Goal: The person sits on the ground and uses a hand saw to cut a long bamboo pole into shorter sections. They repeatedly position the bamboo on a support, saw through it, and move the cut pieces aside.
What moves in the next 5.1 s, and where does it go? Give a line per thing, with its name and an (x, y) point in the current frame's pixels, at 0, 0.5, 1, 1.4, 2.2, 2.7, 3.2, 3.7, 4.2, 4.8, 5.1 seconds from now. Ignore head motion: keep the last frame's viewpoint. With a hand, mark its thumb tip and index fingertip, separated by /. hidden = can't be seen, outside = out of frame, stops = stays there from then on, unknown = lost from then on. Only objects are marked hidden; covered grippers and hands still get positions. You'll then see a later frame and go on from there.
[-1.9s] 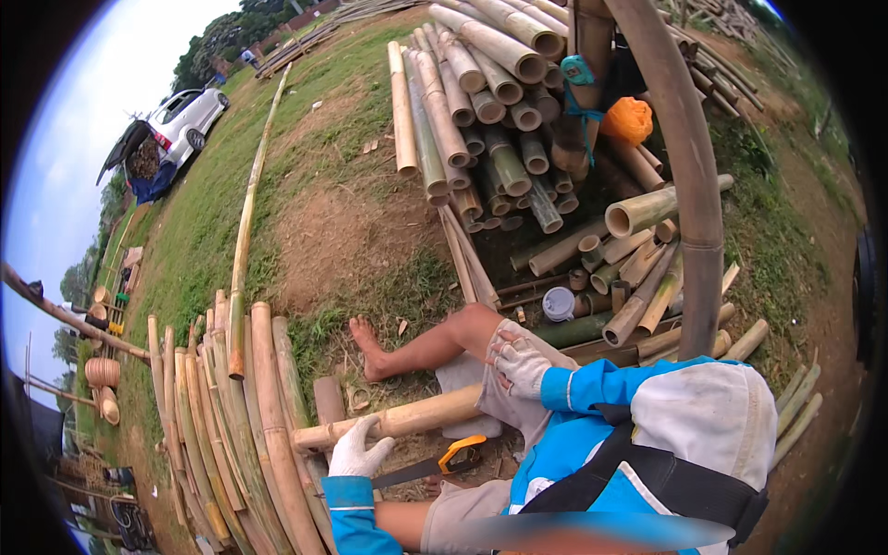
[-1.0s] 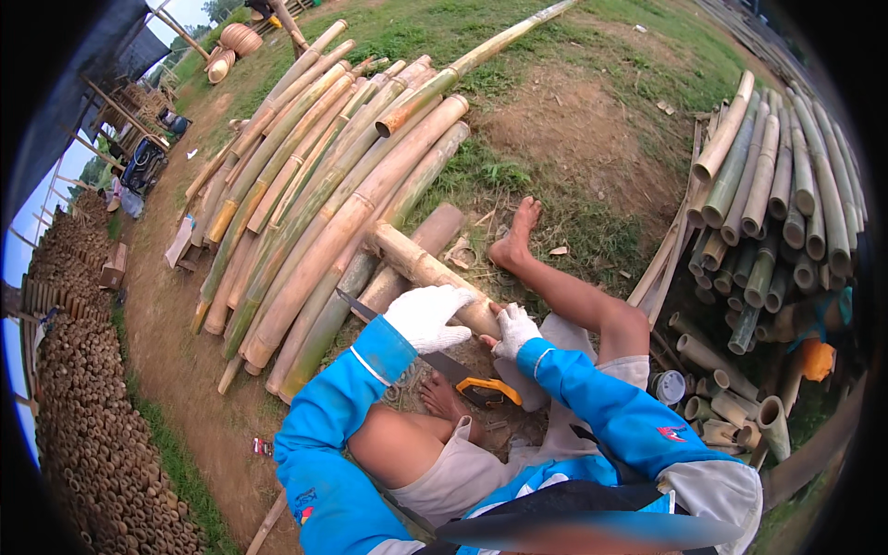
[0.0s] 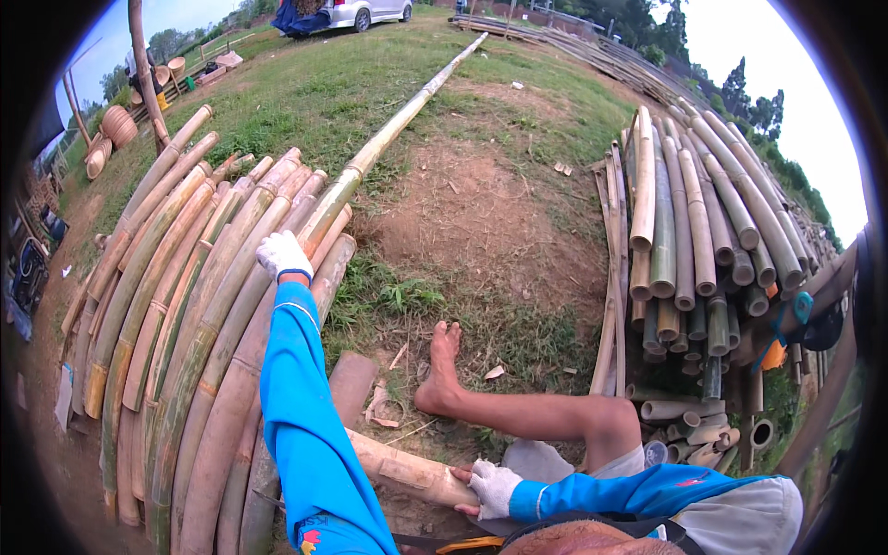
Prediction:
long green and orange bamboo pole: (372, 153) (409, 153) (433, 167) (433, 181) (475, 242) (402, 402) (368, 419) (355, 433) (365, 427) (358, 405) (358, 386)
hand saw with yellow and black handle: (430, 543) (430, 543) (430, 543) (430, 543) (430, 543) (430, 543) (430, 543) (410, 519) (407, 521) (406, 513) (407, 507)
left hand: (293, 252)/(285, 245) (360, 289)/(324, 259) (404, 314)/(366, 286) (396, 312)/(361, 280) (476, 398)/(431, 373) outside outside outside outside outside outside
right hand: (461, 508)/(455, 470) (455, 505)/(449, 469) (453, 506)/(446, 469) (453, 507)/(448, 471) (451, 500)/(446, 462) (448, 497)/(446, 458) (455, 508)/(441, 490) (488, 553)/(464, 539) outside/(468, 545) outside/(468, 547) (486, 551)/(477, 538)

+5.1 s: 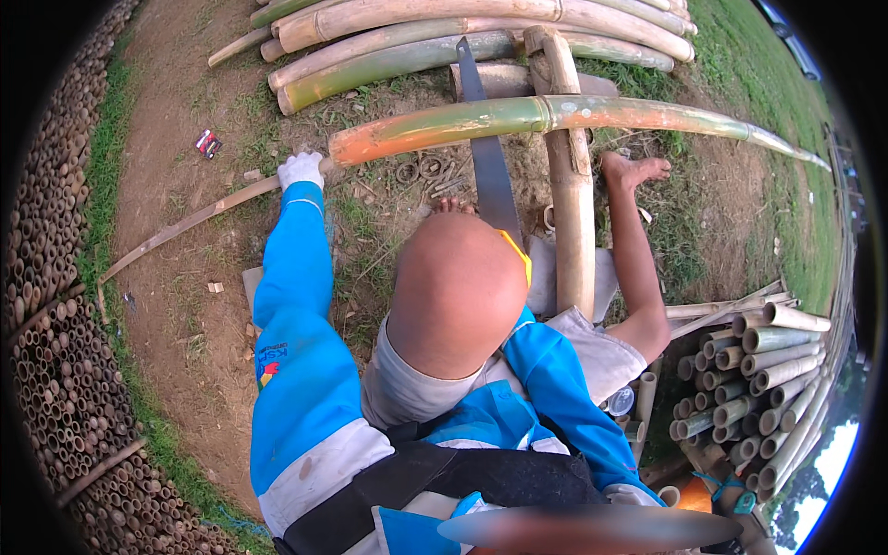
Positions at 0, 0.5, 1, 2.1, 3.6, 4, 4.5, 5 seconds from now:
thin pale bamboo measuring strip: (215, 210) (245, 218) (277, 219) (697, 256) (648, 132) (687, 118) (692, 121) (708, 128)
hand saw with yellow and black handle: (494, 187) (466, 196) (484, 200) (489, 228) stops
left hand: (320, 169)/(316, 163) (283, 205)/(285, 198) (290, 215)/(296, 209) (477, 205)/(489, 182) (404, 158)/(401, 114) (406, 147)/(433, 115) (407, 144)/(433, 108) (419, 126)/(416, 108)
right hand: (474, 286)/(482, 271) (469, 269)/(479, 262) (495, 260)/(507, 242) (518, 183)/(509, 177) (602, 98)/(616, 115) (599, 85)/(623, 104) (584, 110)/(607, 116) (547, 193)/(581, 180)

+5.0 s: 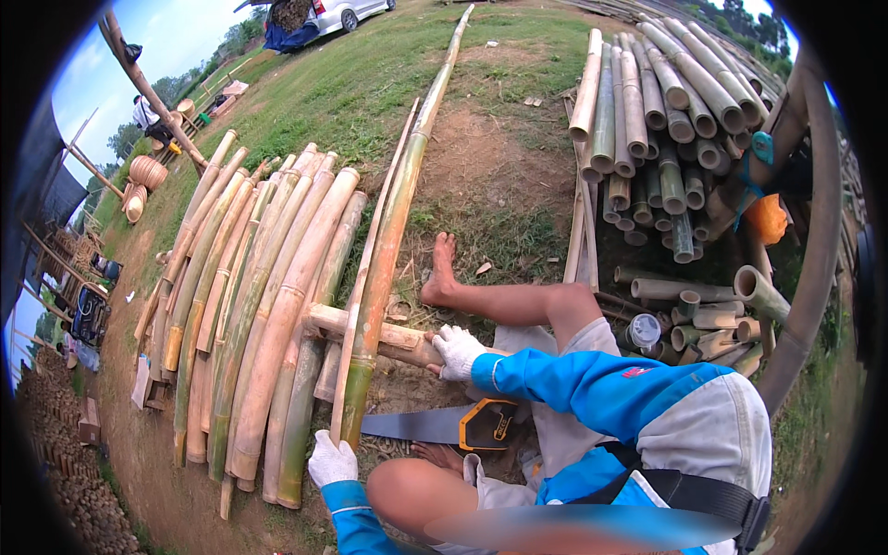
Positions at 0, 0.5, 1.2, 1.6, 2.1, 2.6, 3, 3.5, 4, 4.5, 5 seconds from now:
long green and orange bamboo pole: (388, 243) (388, 243) (388, 243) (388, 243) (388, 243) (388, 243) (364, 326) (368, 315) (367, 321) (365, 335) (351, 362)
thin pale bamboo measuring strip: (370, 243) (349, 294) (372, 270) (371, 278) (364, 277) (361, 275) (354, 298) (354, 284) (342, 344) stops
hand saw with yellow and black handle: (444, 425) (444, 425) (444, 425) (444, 425) (444, 425) (444, 425) (434, 429) (470, 446) (432, 431) (388, 457) (396, 457)
left hand: (344, 444)/(330, 440) (336, 424)/(313, 421) (355, 394)/(331, 391) (359, 381)/(335, 383) (355, 392)/(333, 376) (346, 388)/(323, 382) (364, 444)/(338, 442) (322, 402)/(320, 397) (321, 427)/(324, 434) (364, 452)/(328, 441) (359, 455)/(334, 452)
right hand: (432, 369)/(430, 335) (434, 369)/(432, 336) (431, 367)/(429, 335) (434, 369)/(432, 336) (433, 363)/(430, 328) (519, 456)/(500, 445) (503, 434)/(493, 430) (561, 424)/(548, 414) (582, 424)/(570, 413) (434, 471)/(413, 446) (499, 495)/(475, 462)

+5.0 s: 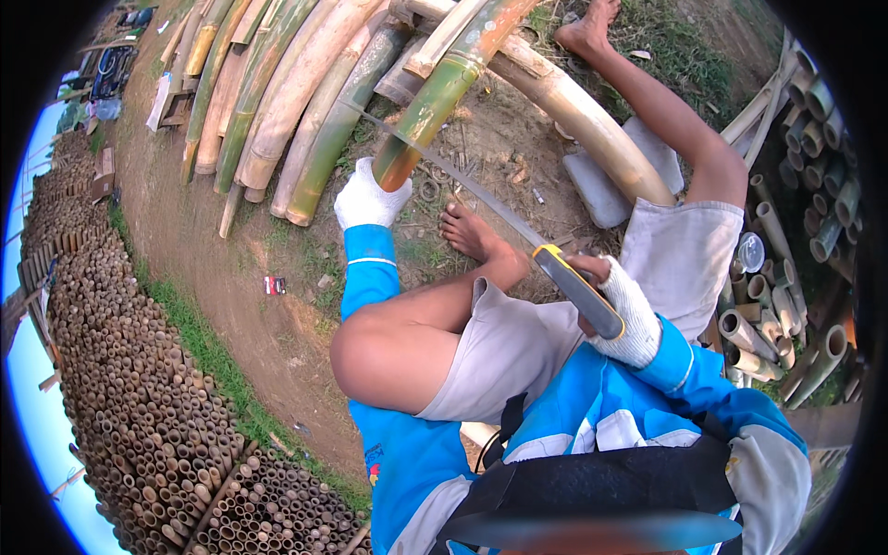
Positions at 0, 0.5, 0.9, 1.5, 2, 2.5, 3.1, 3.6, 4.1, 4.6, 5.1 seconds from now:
long green and orange bamboo pole: (469, 53) (463, 61) (461, 63) (462, 60) (470, 55) (466, 60) (466, 59) (459, 71) (462, 66) (437, 90) (437, 95)
hand saw with yellow and black handle: (499, 211) (536, 234) (434, 157) (422, 151) (431, 157) (530, 241) (549, 253) (538, 241) (457, 171) (448, 165) (496, 201)
right hand: (567, 312)/(563, 255) (589, 324)/(581, 288) (484, 217)/(473, 176) (471, 214)/(461, 171) (479, 212)/(470, 170) (585, 314)/(585, 265) (611, 338)/(606, 290) (591, 301)/(585, 257) (505, 223)/(493, 179) (499, 218)/(483, 175) (555, 287)/(548, 229)

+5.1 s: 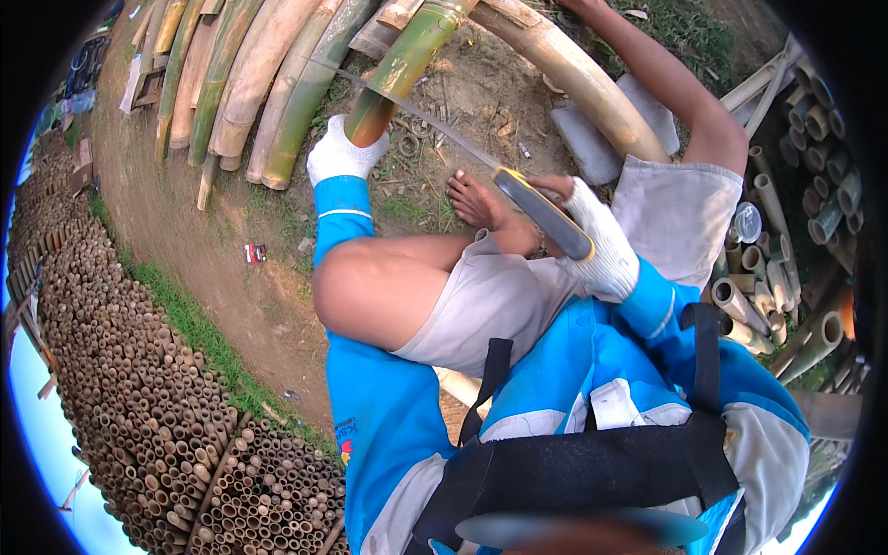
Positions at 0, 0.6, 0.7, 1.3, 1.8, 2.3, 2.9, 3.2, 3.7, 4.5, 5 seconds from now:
long green and orange bamboo pole: (416, 49) (421, 43) (419, 45) (421, 43) outside outside outside outside outside outside outside
hand saw with yellow and black handle: (476, 153) (505, 169) (433, 119) (440, 125) (532, 188) (540, 196) (540, 186) (440, 112) (538, 169) (433, 109) (514, 167)
right hand: (542, 245)/(534, 184) (564, 249)/(558, 201) (482, 175)/(467, 126) (482, 178)/(471, 133) (574, 257)/(571, 209) (604, 287)/(602, 245) (601, 273)/(596, 232) (499, 157)/(478, 121) (600, 258)/(602, 217) (481, 152)/(471, 120) (567, 242)/(561, 196)

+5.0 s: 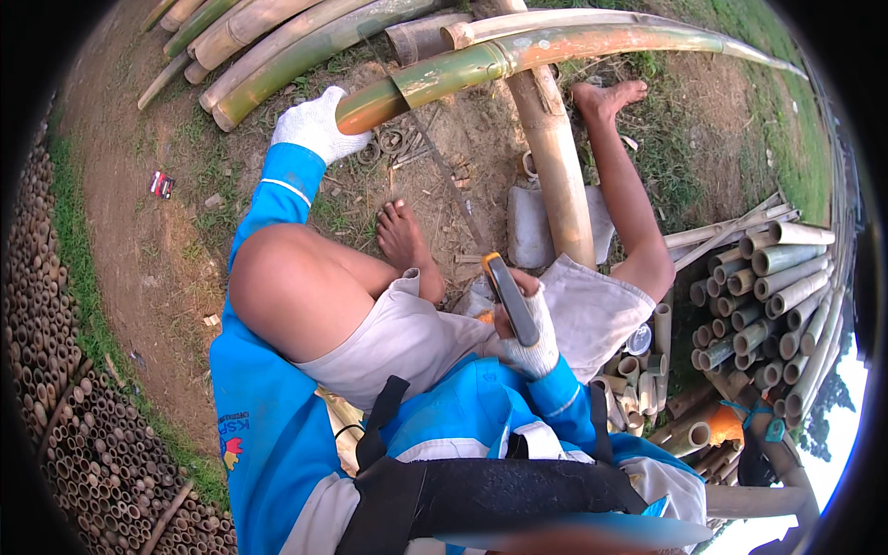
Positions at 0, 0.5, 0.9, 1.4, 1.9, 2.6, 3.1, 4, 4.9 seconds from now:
long green and orange bamboo pole: (555, 44) (620, 41) (624, 44) (627, 43) (618, 42) (576, 43) (570, 45) stops
hand saw with yellow and black handle: (472, 225) (475, 263) (427, 174) (434, 184) (479, 238) (454, 184) (488, 257) (443, 162) (496, 285)
left hand: (364, 127)/(338, 104) (362, 135)/(337, 108) (362, 130)/(336, 108) (392, 118)/(367, 83) (394, 115)/(371, 91) (394, 108)/(375, 85) (396, 107)/(380, 87) (396, 110)/(377, 81) (397, 114)/(376, 86)
right hand: (489, 310)/(503, 269) (489, 343)/(503, 301) (437, 240)/(451, 193) (428, 230)/(445, 167) (477, 296)/(500, 253) (474, 249)/(480, 203) (512, 346)/(525, 306) (464, 228)/(467, 187) (507, 342)/(519, 308)

